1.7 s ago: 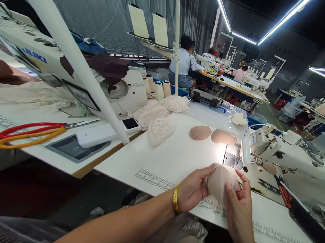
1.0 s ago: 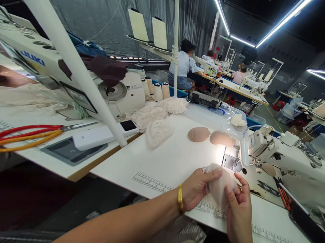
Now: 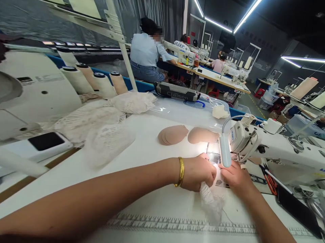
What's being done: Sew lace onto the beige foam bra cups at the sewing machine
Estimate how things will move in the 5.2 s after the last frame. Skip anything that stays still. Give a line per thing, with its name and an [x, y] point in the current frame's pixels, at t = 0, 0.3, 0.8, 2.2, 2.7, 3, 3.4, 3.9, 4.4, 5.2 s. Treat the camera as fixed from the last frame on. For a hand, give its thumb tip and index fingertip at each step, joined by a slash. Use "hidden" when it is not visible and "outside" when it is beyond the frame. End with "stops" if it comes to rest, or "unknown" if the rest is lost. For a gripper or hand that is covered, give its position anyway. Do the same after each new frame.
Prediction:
beige foam bra cup with lace: [213, 190] [217, 186] [218, 183] [216, 171] [220, 171] [220, 170] [215, 163] [218, 167] stops
left hand: [199, 182]/[201, 190] [197, 181]/[203, 189] [203, 180]/[208, 188] [202, 166]/[204, 172] [215, 163]/[215, 167] [215, 166]/[217, 169] [213, 180]/[215, 172] [206, 172]/[206, 175] [207, 164]/[211, 170] [215, 167]/[216, 169]
right hand: [226, 171]/[219, 176] [228, 174]/[219, 176] [230, 173]/[220, 172] [229, 178]/[227, 186] [235, 171]/[227, 165] [236, 169]/[228, 163] [227, 178]/[218, 166] [229, 172]/[222, 166] [231, 171]/[221, 164] [232, 166]/[228, 162]

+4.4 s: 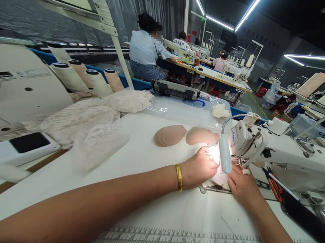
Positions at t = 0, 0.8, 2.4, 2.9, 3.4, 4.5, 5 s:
beige foam bra cup with lace: [218, 172] [221, 171] [213, 148] stops
white lace piece: [100, 144] [100, 144] [100, 144] [79, 152] [139, 156] [186, 201] [188, 173]
beige foam bra cup: hidden hidden hidden hidden hidden [162, 139] [169, 135]
left hand: [207, 168]/[211, 174] [215, 170]/[216, 172] [208, 167]/[210, 170] [104, 156]/[103, 141] [129, 170]/[149, 163] [187, 172]/[174, 179] [200, 138]/[199, 135]
right hand: [232, 175]/[222, 167] [234, 170]/[229, 165] [227, 174]/[221, 171] unknown

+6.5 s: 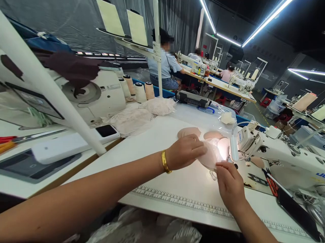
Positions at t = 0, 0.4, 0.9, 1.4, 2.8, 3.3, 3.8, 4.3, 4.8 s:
white lace piece: [209, 155] [207, 154] [205, 156] [207, 157] [216, 161] [216, 160] [208, 162] [203, 186] [201, 182]
beige foam bra cup: [209, 155] [215, 164] [215, 163] [217, 164] [221, 163] [221, 163] [211, 165] [202, 190] [206, 185]
left hand: [201, 152]/[197, 156] [210, 169]/[210, 174] [213, 170]/[211, 175] [215, 170]/[214, 175] [219, 161]/[221, 166] [219, 159]/[220, 162] [218, 209]/[224, 194] [207, 180]/[212, 174] [204, 171]/[207, 166]
right hand: [221, 172]/[214, 171] [224, 173]/[215, 171] [229, 176]/[220, 173] [230, 175]/[222, 175] [231, 170]/[225, 169] [230, 169]/[224, 167] [221, 167]/[225, 157] [218, 185]/[216, 169] [214, 183]/[221, 167]

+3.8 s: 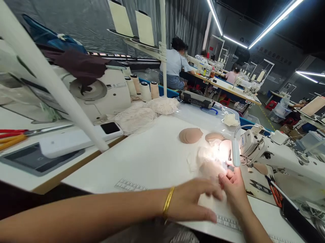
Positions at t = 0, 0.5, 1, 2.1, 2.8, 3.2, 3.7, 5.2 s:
white lace piece: [208, 165] [201, 191] [200, 187] [217, 212] [219, 196] [220, 196] [219, 195] [220, 175]
beige foam bra cup: [211, 169] [204, 194] [208, 188] [224, 199] [225, 181] [227, 179] [226, 179] [224, 168]
left hand: [216, 218]/[223, 202] [206, 186]/[211, 179] [203, 176]/[207, 170] [205, 210]/[207, 218] [210, 181]/[215, 187] [213, 178]/[215, 184] [210, 177]/[215, 185] [213, 167]/[219, 169]
right hand: [222, 171]/[226, 161] [217, 192]/[216, 174] [213, 189]/[222, 171] [226, 188]/[221, 188] [235, 177]/[226, 176] [235, 175]/[225, 170] [235, 174]/[227, 173] [242, 172]/[236, 167]

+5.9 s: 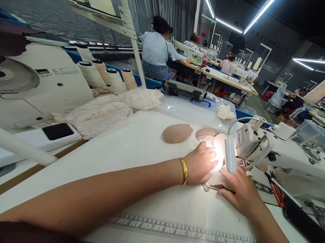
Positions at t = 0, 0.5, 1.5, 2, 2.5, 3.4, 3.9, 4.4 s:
white lace piece: [215, 169] [219, 174] [218, 173] [221, 173] [221, 173] [221, 170] [217, 163] [218, 151]
beige foam bra cup: [218, 166] [221, 173] [221, 172] [222, 172] [223, 171] [222, 169] [219, 161] [219, 149]
left hand: [209, 174]/[209, 169] [203, 179]/[207, 179] [207, 164]/[216, 171] [208, 164]/[217, 170] [210, 167]/[219, 170] [213, 169]/[212, 172] [212, 174]/[209, 180] [215, 165]/[213, 170]
right hand: [223, 185]/[220, 175] [239, 182]/[232, 185] [230, 174]/[225, 167] [237, 172]/[235, 169] [237, 171]/[236, 169] [234, 175]/[232, 174] [228, 180]/[223, 179] [230, 173]/[225, 172]

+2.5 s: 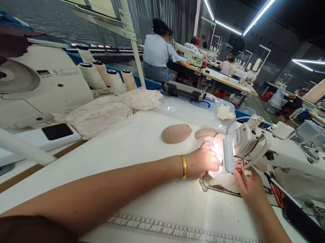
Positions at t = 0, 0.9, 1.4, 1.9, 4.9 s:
white lace piece: [220, 173] [220, 170] [216, 163] [217, 151] hidden
beige foam bra cup: [222, 171] [221, 169] [218, 161] [218, 150] hidden
left hand: [209, 167]/[218, 171] [212, 170]/[211, 172] [211, 174]/[208, 180] [214, 166]/[213, 170] [126, 134]/[129, 131]
right hand: [236, 171]/[235, 169] [233, 175]/[231, 174] [227, 180]/[222, 180] [229, 173]/[224, 172] unknown

